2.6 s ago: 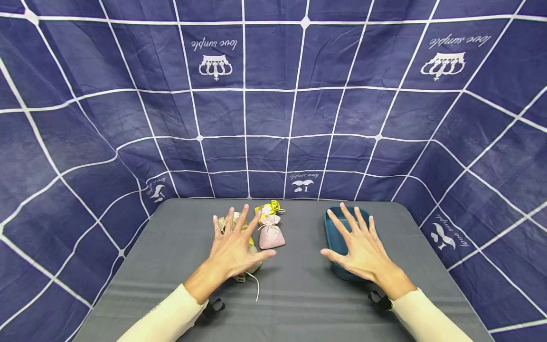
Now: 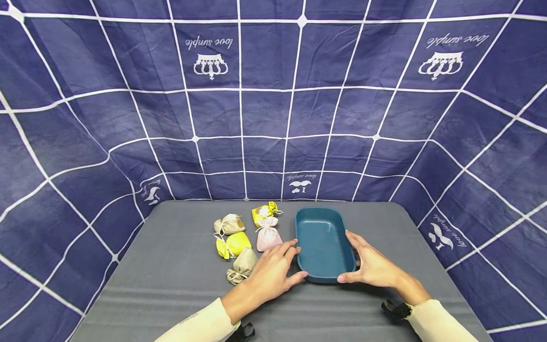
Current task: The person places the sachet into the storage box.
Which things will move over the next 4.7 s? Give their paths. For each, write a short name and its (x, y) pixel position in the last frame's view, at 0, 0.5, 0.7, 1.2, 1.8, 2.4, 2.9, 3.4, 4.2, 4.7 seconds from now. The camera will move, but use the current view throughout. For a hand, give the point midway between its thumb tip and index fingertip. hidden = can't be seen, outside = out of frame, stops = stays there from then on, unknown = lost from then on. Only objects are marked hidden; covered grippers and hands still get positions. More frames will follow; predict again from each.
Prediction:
teal storage box: (324, 245) (310, 244) stops
beige drawstring sachet: (244, 263) (244, 263) (244, 263) (244, 263) (244, 263) (244, 263) (249, 260) (254, 258) (258, 254) (260, 245)
left hand: (300, 265) (287, 267) (283, 267) (281, 267) (257, 264) (243, 270) (247, 271) (253, 264) (255, 259) (256, 249)
right hand: (341, 257) (327, 255) (323, 253) stops

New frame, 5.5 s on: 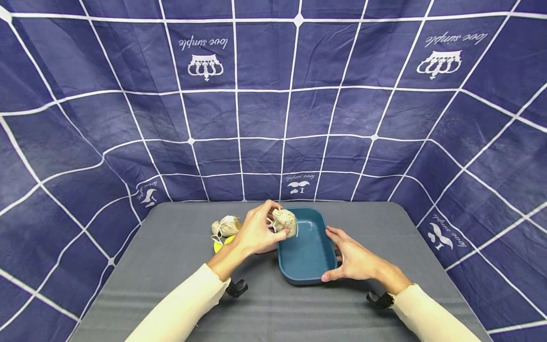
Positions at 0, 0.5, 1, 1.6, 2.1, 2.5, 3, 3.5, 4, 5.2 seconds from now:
beige drawstring sachet: (285, 222) (303, 214) (312, 217) (312, 226) stops
yellow drawstring sachet: (224, 243) (224, 243) (224, 243) (224, 243) (224, 243) (224, 243) (224, 243) (224, 243) (236, 247) (242, 246)
left hand: (282, 222) (301, 213) (308, 216) (308, 217) (294, 217) (276, 223) (260, 234) (241, 244) (233, 247) (233, 245)

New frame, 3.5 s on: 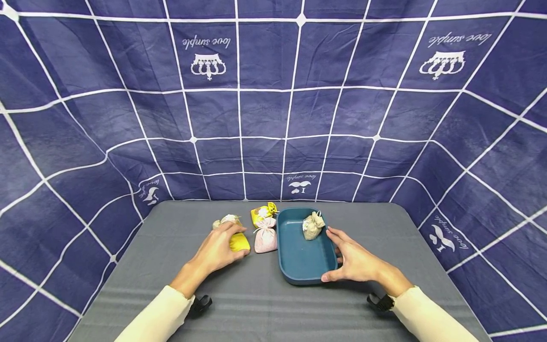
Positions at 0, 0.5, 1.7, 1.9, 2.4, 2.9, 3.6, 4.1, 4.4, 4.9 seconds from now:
yellow drawstring sachet: (238, 243) (236, 244) (238, 242) (240, 240) (246, 231) (258, 223) (274, 218) (286, 216) (290, 216) (294, 216)
left hand: (242, 243) (234, 246) (234, 243) (235, 241) (243, 230) (253, 224) (269, 217) (283, 213) (288, 211) (294, 210)

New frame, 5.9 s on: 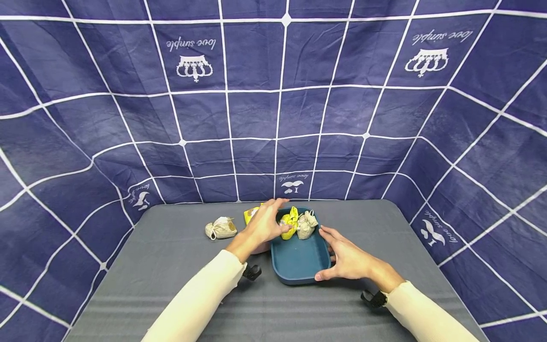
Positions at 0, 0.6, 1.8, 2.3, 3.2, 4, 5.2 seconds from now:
left hand: (287, 214) (268, 215) (223, 223) (218, 226) (221, 229) (221, 227) (227, 220)

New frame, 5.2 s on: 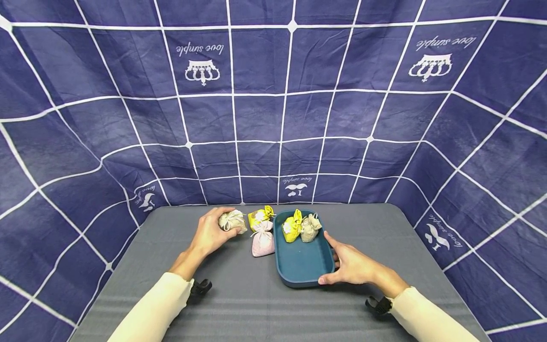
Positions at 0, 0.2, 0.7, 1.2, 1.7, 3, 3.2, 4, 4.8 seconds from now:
beige drawstring sachet: (232, 221) (235, 220) (243, 219) (251, 219) (259, 222) (286, 226) (292, 228) (307, 232) (314, 244)
left hand: (232, 221) (234, 221) (242, 219) (250, 221) (257, 223) (287, 227) (292, 229) (308, 233) (318, 238)

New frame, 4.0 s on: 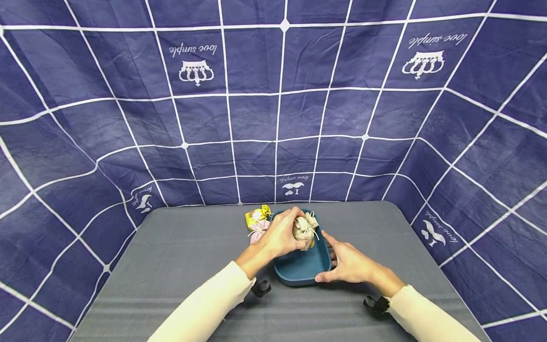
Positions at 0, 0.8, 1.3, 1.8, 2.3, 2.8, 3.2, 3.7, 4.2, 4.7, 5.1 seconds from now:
beige drawstring sachet: (303, 231) (311, 242) stops
left hand: (304, 231) (314, 236) (307, 233) (290, 232) (268, 235) (256, 237) (253, 240) (255, 242) (254, 240) (257, 244) (262, 248)

